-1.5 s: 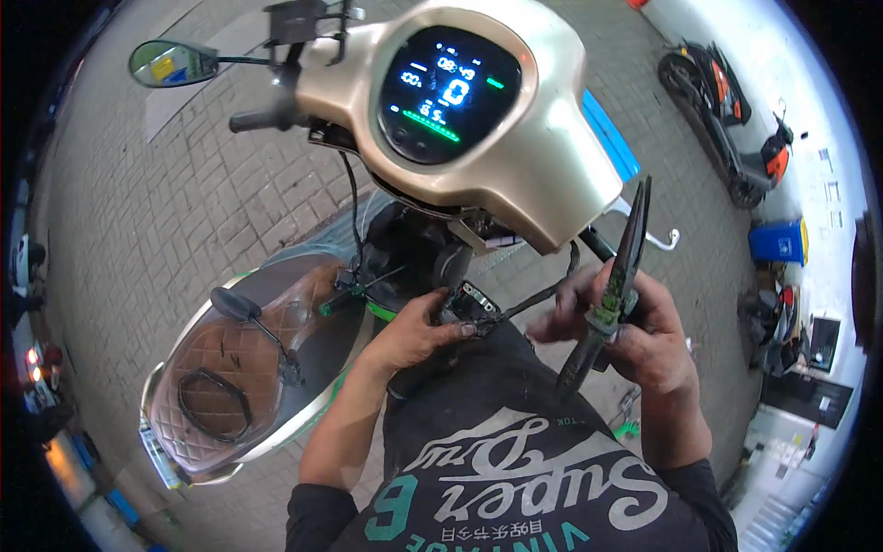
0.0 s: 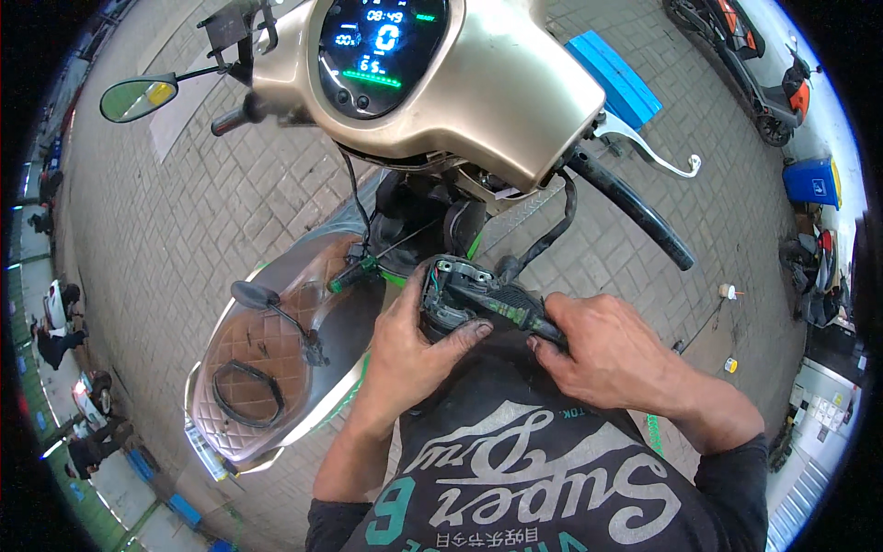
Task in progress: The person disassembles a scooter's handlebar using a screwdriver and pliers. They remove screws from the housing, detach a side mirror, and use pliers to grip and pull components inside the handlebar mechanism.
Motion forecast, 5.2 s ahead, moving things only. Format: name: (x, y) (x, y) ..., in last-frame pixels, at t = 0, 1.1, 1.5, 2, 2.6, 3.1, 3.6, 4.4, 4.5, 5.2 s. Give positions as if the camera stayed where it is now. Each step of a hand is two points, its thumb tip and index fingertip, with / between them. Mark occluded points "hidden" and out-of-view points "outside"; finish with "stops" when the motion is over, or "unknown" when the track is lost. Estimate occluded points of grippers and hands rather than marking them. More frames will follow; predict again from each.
black and green needle-nose pliers: (516, 315) (497, 307) (505, 297) (507, 318) (496, 313) (490, 315) (490, 314) (494, 303) (491, 303) (502, 308)
black throttle grip with switch housing: (453, 299) (440, 299) (434, 313) (439, 330) (427, 323) (424, 320) (426, 318) (429, 316) (428, 316) (434, 320)
left hand: (484, 325)/(444, 269) (467, 307)/(431, 274) (409, 280)/(426, 253) (390, 288)/(455, 241) (380, 267)/(440, 239) (385, 258)/(435, 238) (383, 262)/(438, 236) (385, 256)/(447, 237) (390, 259)/(447, 237) (389, 269)/(449, 243)
right hand: (544, 344)/(569, 333) (522, 331)/(537, 323) (530, 326)/(546, 316) (539, 343)/(548, 329) (528, 339)/(543, 326) (526, 341)/(544, 328) (518, 342)/(543, 328) (516, 328)/(538, 318) (514, 330)/(538, 318) (523, 337)/(543, 322)

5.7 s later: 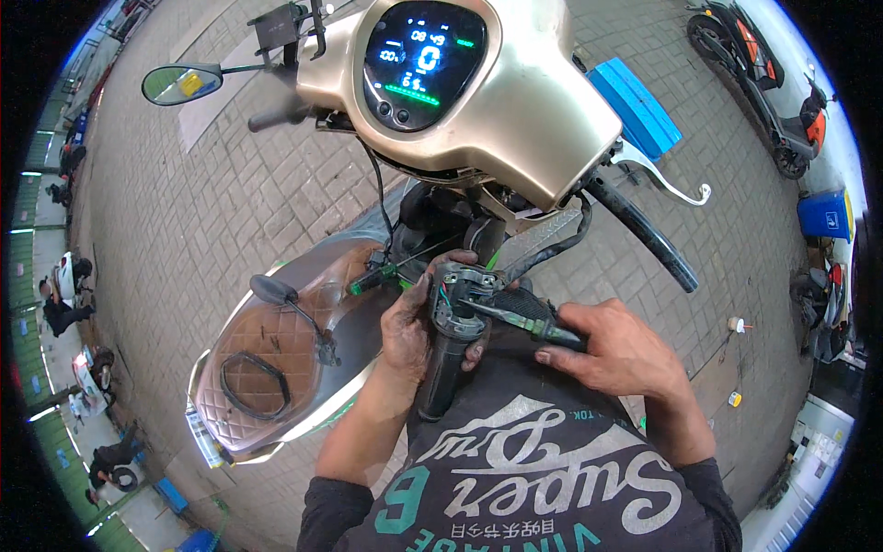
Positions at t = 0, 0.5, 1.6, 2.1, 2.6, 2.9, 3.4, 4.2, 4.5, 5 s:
black and green needle-nose pliers: (527, 324) (564, 332) (555, 328) stops
left hand: (419, 270)/(472, 253) (423, 273)/(470, 254) (422, 298)/(469, 262) (419, 287)/(466, 263) (416, 290)/(464, 262) (418, 289)/(464, 260) (402, 270)/(461, 257) (403, 271)/(461, 262) (401, 265)/(461, 261) (396, 262)/(456, 259)
right hand: (548, 355)/(569, 339) (582, 361)/(604, 352) (568, 356)/(593, 347) (566, 350)/(587, 342) stops

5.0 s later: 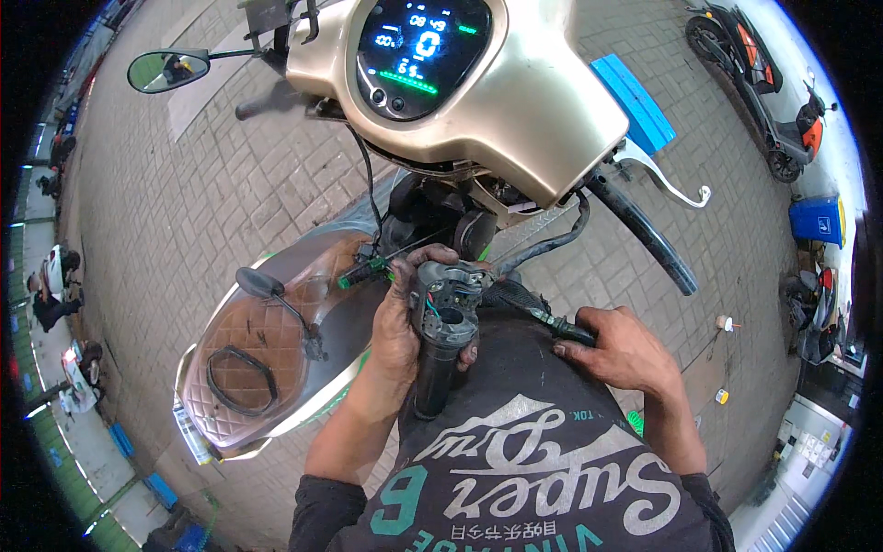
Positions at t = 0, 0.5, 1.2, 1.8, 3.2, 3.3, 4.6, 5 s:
black and green needle-nose pliers: (550, 323) (550, 324) (550, 324) (550, 323) (567, 321) (604, 317) (720, 220) (721, 222)
black throttle grip with switch housing: (444, 326) (445, 326) (447, 327) (445, 323) (443, 327) (446, 327) (468, 338) (478, 350)
left hand: (387, 259)/(449, 256) (394, 262)/(452, 257) (390, 262)/(452, 258) (392, 271)/(451, 253) (405, 283)/(451, 254) (406, 282)/(452, 254) (441, 297)/(472, 260) (446, 318)/(469, 299)

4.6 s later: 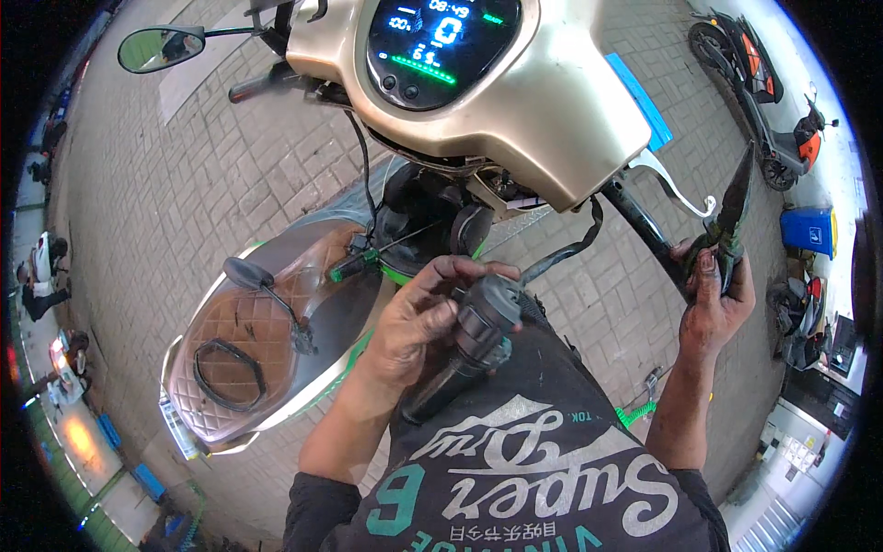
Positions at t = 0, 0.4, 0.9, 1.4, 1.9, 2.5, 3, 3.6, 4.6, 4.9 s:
black throttle grip with switch housing: (475, 342) (486, 355) (475, 340) (480, 348) (478, 342) (479, 348) (476, 343) (476, 332) (452, 331) (456, 332)
left hand: (448, 300)/(479, 260) (455, 322)/(476, 302) (452, 297)/(466, 289) (457, 306)/(481, 283) (450, 296)/(473, 284) (461, 308)/(479, 278) (442, 277)/(480, 265) (501, 342)/(498, 266) (411, 261)/(476, 258) (424, 278)/(481, 260)

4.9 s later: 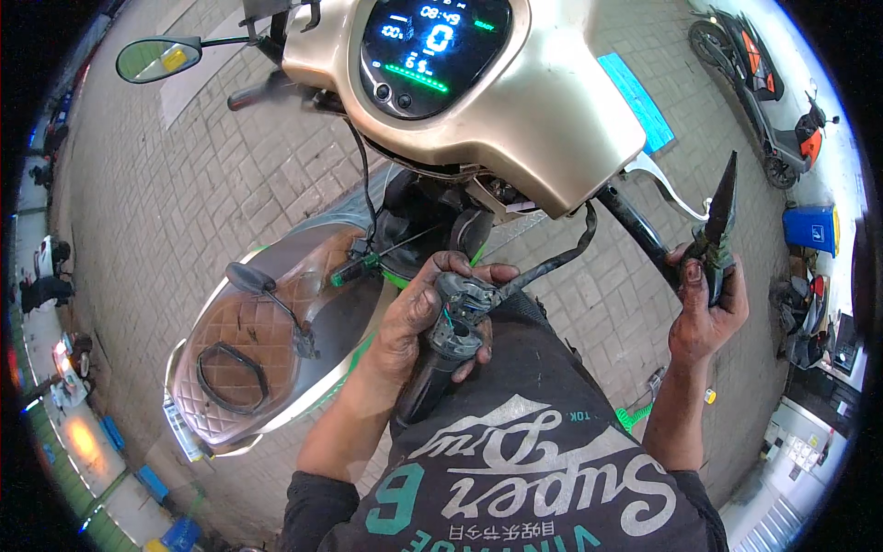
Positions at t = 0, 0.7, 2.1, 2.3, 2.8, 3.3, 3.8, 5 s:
left hand: (419, 286)/(477, 267) (407, 264)/(469, 264) (404, 261)/(467, 261) (406, 268)/(468, 264) (402, 262)/(464, 263) (401, 256)/(464, 261) (398, 263)/(465, 262) (416, 310)/(467, 255)

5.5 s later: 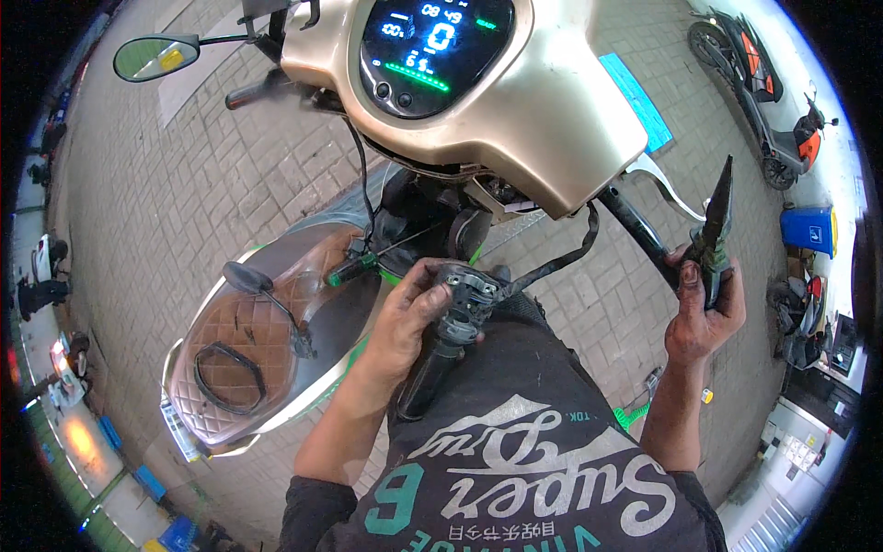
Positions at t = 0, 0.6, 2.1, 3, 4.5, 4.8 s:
black throttle grip with switch housing: (454, 330) (452, 307) (445, 297) (446, 298) (443, 299) (444, 311)
left hand: (445, 290)/(461, 264) (483, 330)/(430, 271) (468, 321)/(418, 261) (463, 325)/(420, 259) (462, 324)/(420, 272) (473, 345)/(410, 280)

